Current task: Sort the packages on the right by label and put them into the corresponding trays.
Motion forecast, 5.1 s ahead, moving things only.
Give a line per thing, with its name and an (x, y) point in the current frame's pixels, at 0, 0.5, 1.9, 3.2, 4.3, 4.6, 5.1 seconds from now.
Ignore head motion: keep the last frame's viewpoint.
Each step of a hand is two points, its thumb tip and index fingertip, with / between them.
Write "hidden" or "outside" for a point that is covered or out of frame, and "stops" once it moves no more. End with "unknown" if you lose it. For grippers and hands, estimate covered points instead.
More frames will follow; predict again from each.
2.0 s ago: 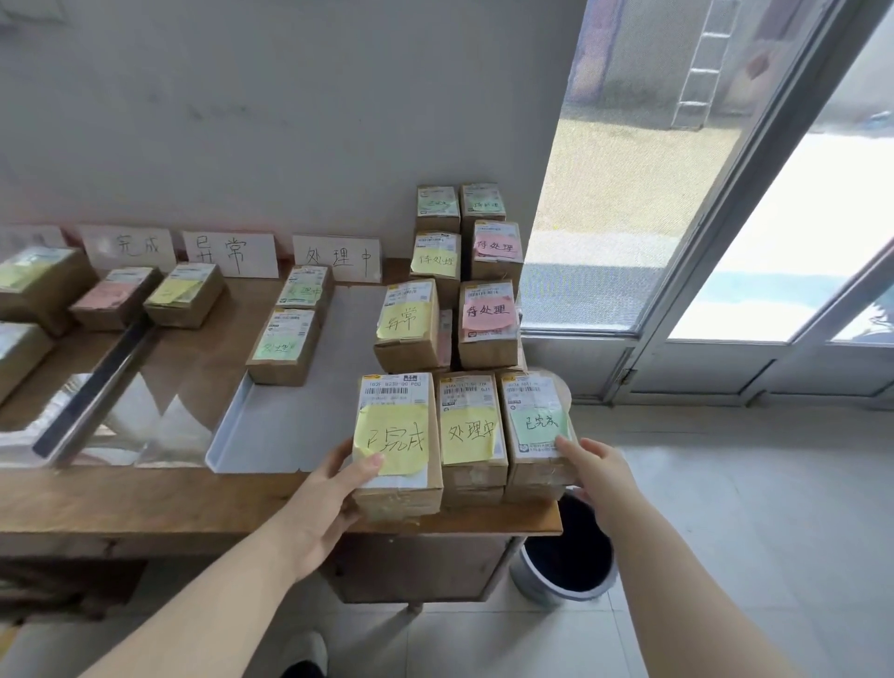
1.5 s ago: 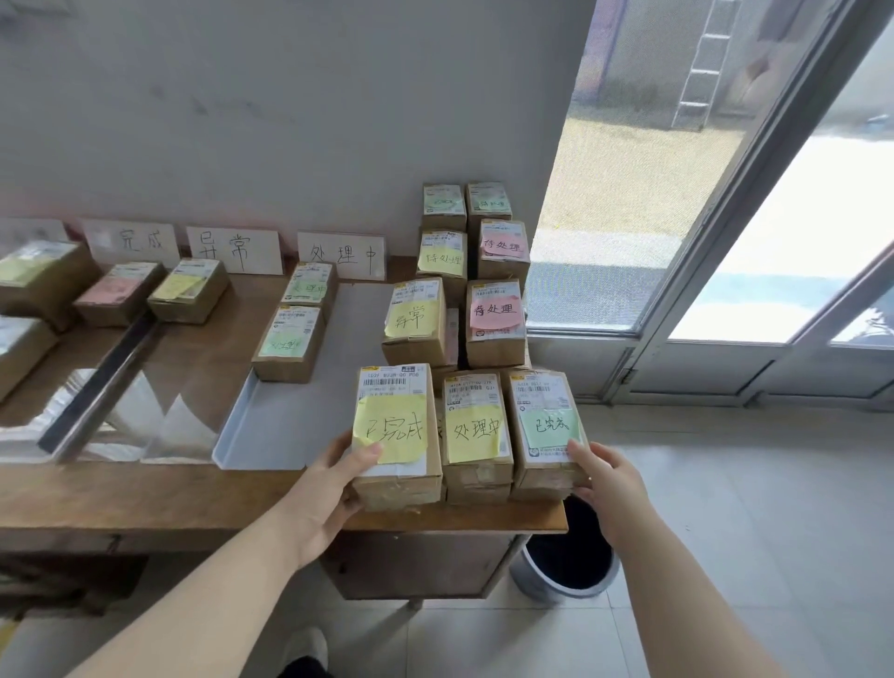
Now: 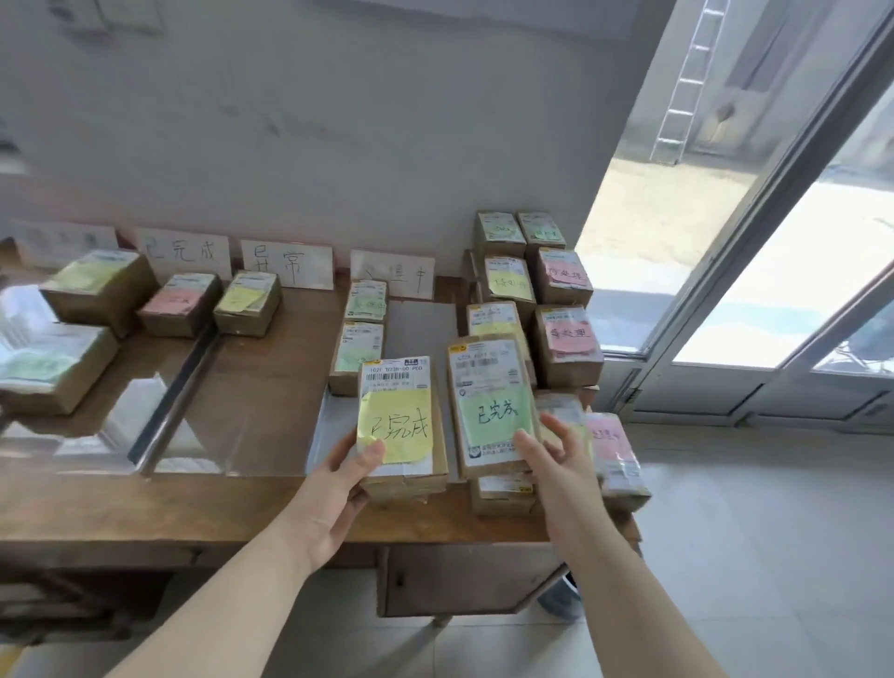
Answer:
box with yellow 已完成 note: (401, 425) (217, 409) outside (2, 343) (113, 418) stops
box with green 已完成 note: (492, 403) (332, 407) (182, 367) (148, 356) (149, 345) stops
left hand: (385, 449)/(383, 428) (155, 440)/(177, 415) outside outside (21, 411)/(54, 399) (11, 391)/(39, 371) (90, 370)/(116, 323)
right hand: (515, 431)/(533, 414) (290, 439)/(319, 421) (153, 355)/(179, 353) (62, 348)/(84, 335) (93, 403)/(124, 391) (87, 387)/(129, 366) (118, 374)/(160, 332)

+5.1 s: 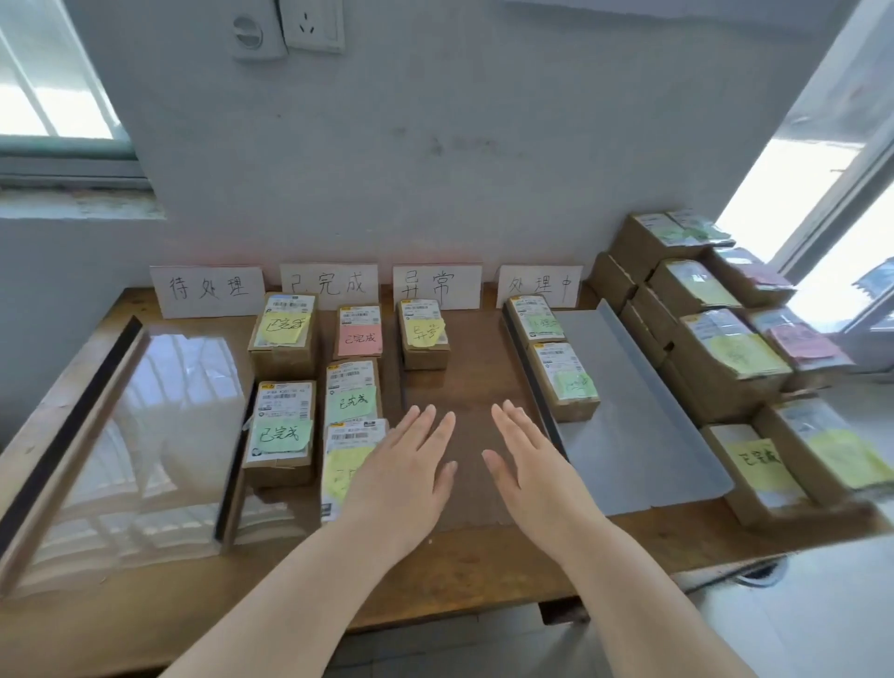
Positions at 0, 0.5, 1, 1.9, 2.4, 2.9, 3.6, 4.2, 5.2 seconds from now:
box with yellow 处理中 note: (827, 450) (827, 450) (827, 450) (827, 450) (825, 447) (873, 449) outside (855, 324) (811, 329)
left hand: (459, 449)/(454, 392) (729, 542)/(710, 469) (826, 517)/(810, 458) (799, 449)/(783, 422) (838, 473)/(797, 445) outside/(858, 448) outside/(877, 384) (736, 371)/(701, 354) (723, 367)/(712, 371)
right hand: (480, 448)/(490, 394) (794, 563)/(783, 495) outside (856, 443)/(857, 423) (856, 440)/(838, 423) outside/(889, 427) outside (884, 332)/(876, 309) (840, 338)/(835, 320)

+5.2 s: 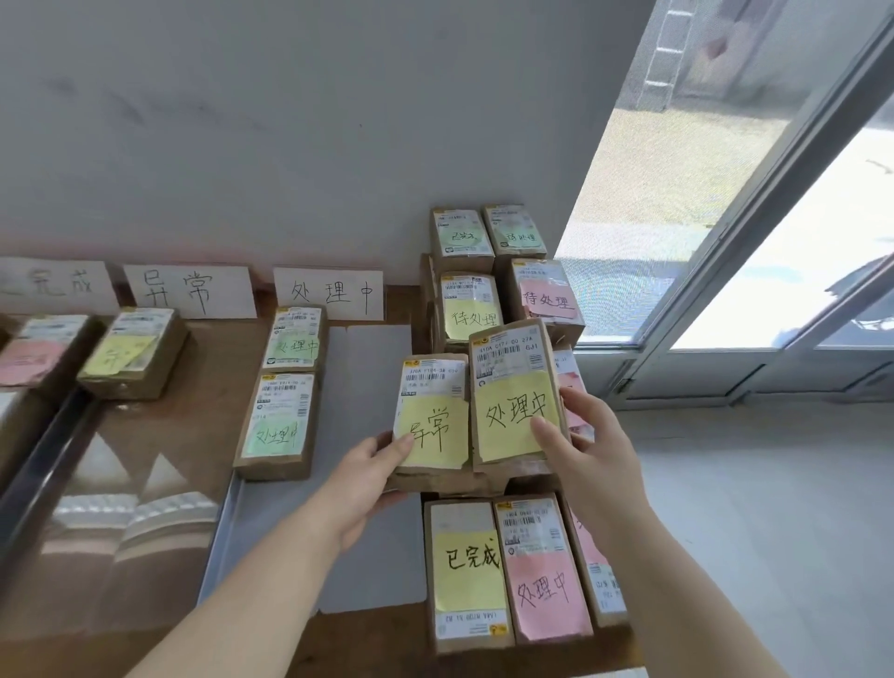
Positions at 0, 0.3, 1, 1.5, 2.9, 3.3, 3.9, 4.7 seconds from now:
box with yellow 处理中 note: (515, 397) (527, 416) (358, 450) (246, 531) (258, 540) stops
box with yellow 异常 note: (432, 419) (431, 428) (259, 464) (99, 504) (116, 515) (67, 500) (84, 451) (88, 444)
left hand: (413, 437)/(418, 438) (409, 458)/(411, 452) (230, 511)/(248, 495) (41, 547)/(77, 532) (49, 567)/(63, 525) (10, 545)/(29, 501) (27, 471)/(53, 453) (12, 457)/(37, 396)
right hand: (535, 417)/(556, 384) (553, 441)/(568, 402) (387, 489)/(396, 440) (253, 566)/(284, 539) (159, 545)/(166, 495) (75, 541)/(97, 474) (75, 493)/(101, 450) (27, 466)/(60, 412)

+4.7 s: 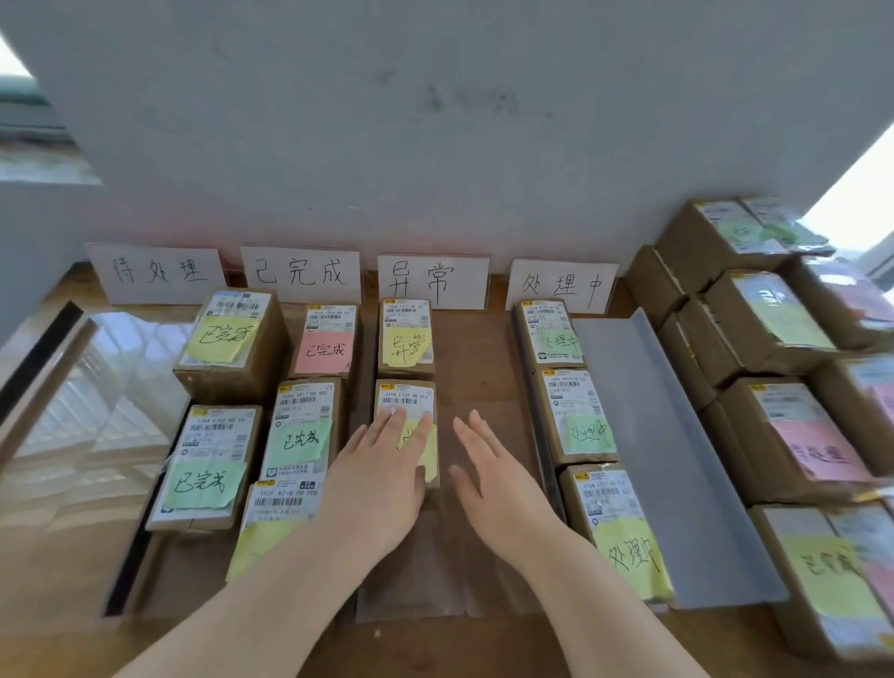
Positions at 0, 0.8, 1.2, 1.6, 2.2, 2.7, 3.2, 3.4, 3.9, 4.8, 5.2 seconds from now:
box with pink 待处理 note: (863, 405) (863, 405) (863, 405) (863, 405) (863, 405) (863, 405) (869, 415) outside outside outside outside
box with pink 待处理 note: (847, 298) (847, 298) (847, 298) (847, 298) (847, 298) (847, 298) (847, 298) (847, 298) (847, 298) (861, 307) outside
left hand: (427, 452)/(431, 393) outside outside outside outside outside outside outside outside (892, 310)/(886, 302) outside
right hand: (450, 462)/(452, 409) outside outside outside outside outside outside outside outside outside outside

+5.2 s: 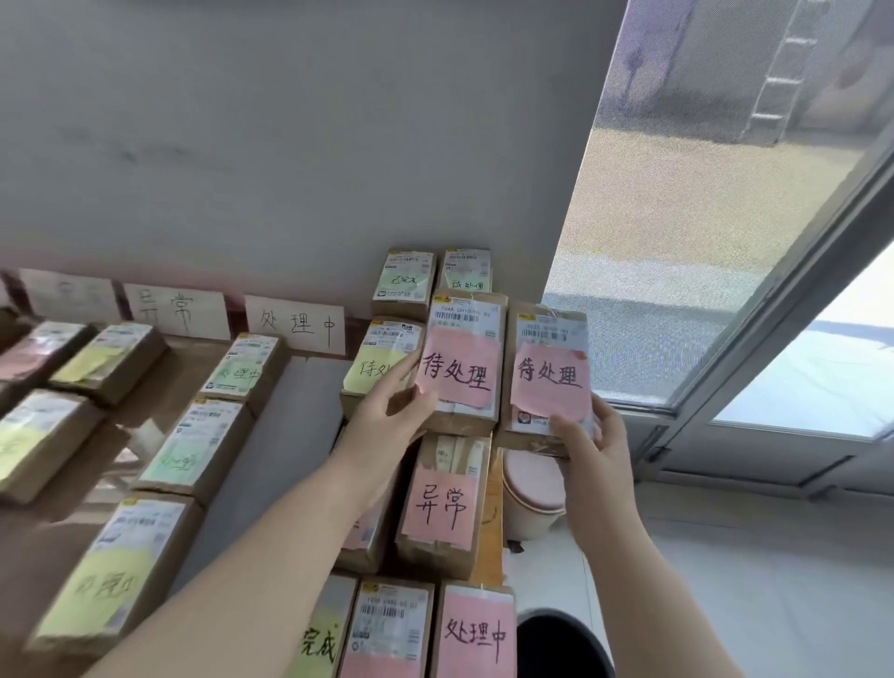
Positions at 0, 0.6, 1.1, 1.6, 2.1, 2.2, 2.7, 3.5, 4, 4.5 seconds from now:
box with pink 待处理 note: (548, 377) (366, 460) (8, 621) outside (30, 473) (3, 475) outside outside outside outside
box with pink 待处理 note: (461, 362) (241, 447) outside outside outside outside outside outside outside outside
left hand: (447, 392)/(430, 347) (171, 541)/(176, 464) outside outside outside outside outside outside outside outside
right hand: (548, 418)/(573, 390) (342, 545)/(364, 488) outside outside outside/(43, 498) outside/(16, 495) outside outside outside outside

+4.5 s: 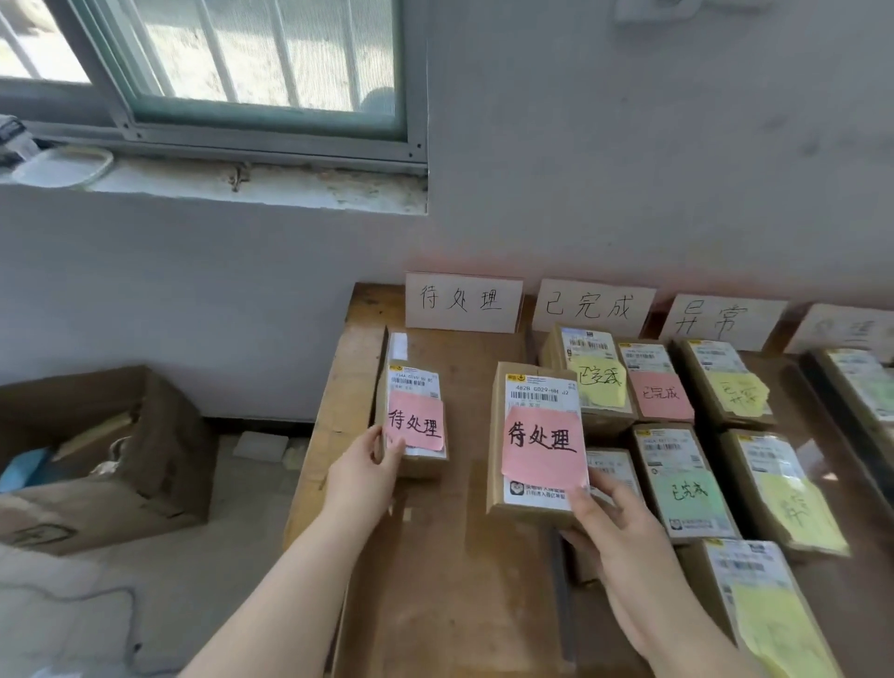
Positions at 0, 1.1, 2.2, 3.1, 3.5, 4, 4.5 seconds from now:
box with pink 待处理 note: (539, 442) (486, 451) (397, 473) (397, 473) (397, 473) hidden hidden
box with pink 待处理 note: (413, 417) (403, 370) (407, 364) (407, 364) (407, 364) hidden hidden
left hand: (399, 434)/(376, 419) (411, 424)/(411, 382) (379, 524)/(388, 469) outside outside outside outside
right hand: (566, 487)/(569, 465) (502, 493)/(518, 471) (446, 519)/(458, 457) outside outside outside outside

